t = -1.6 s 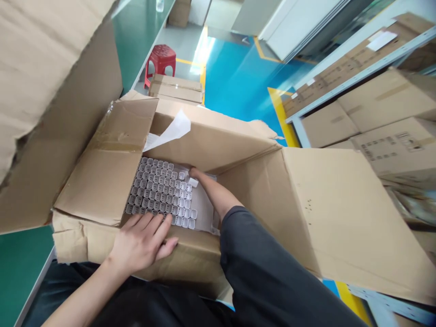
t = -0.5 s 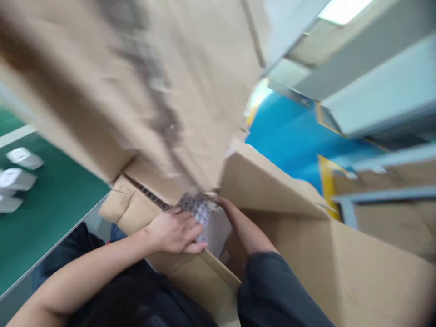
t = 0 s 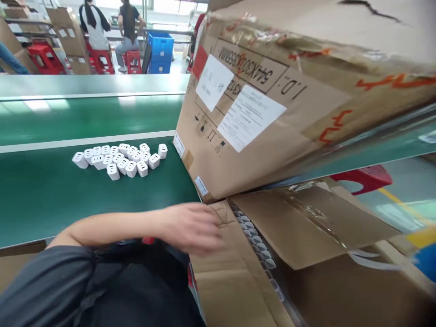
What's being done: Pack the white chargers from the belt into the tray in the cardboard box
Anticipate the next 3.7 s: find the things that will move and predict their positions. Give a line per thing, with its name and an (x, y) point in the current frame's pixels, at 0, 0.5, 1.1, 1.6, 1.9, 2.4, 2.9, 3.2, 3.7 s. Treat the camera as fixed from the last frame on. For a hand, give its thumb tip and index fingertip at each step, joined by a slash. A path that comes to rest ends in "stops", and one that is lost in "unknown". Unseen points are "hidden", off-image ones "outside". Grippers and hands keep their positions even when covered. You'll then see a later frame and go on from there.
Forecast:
row of four white chargers: (93, 154) (93, 154) (94, 154) (94, 156) (92, 155) (87, 156) (92, 157) (91, 157) (50, 145)
left hand: (213, 256)/(221, 249) (93, 160)/(92, 143) (95, 163)/(96, 150) (92, 165)/(94, 151) (93, 162)/(90, 149) (85, 166)/(83, 143) (95, 161)/(94, 154) (96, 162)/(96, 152) (25, 126)/(67, 130)

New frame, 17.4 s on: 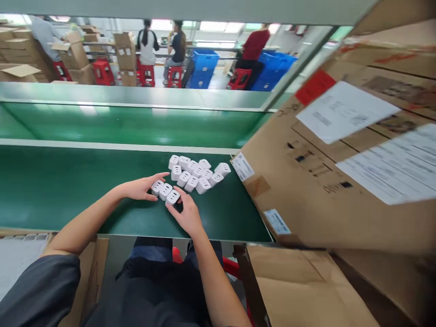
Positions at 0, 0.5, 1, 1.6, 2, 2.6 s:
row of three white chargers: (166, 192) (169, 198) (172, 196) (167, 193) (167, 193) (153, 186)
left hand: (158, 199)/(169, 172) (166, 198)/(173, 177) (163, 211)/(173, 181) (165, 202)/(171, 182) (174, 208)/(177, 186) (144, 160)/(163, 176)

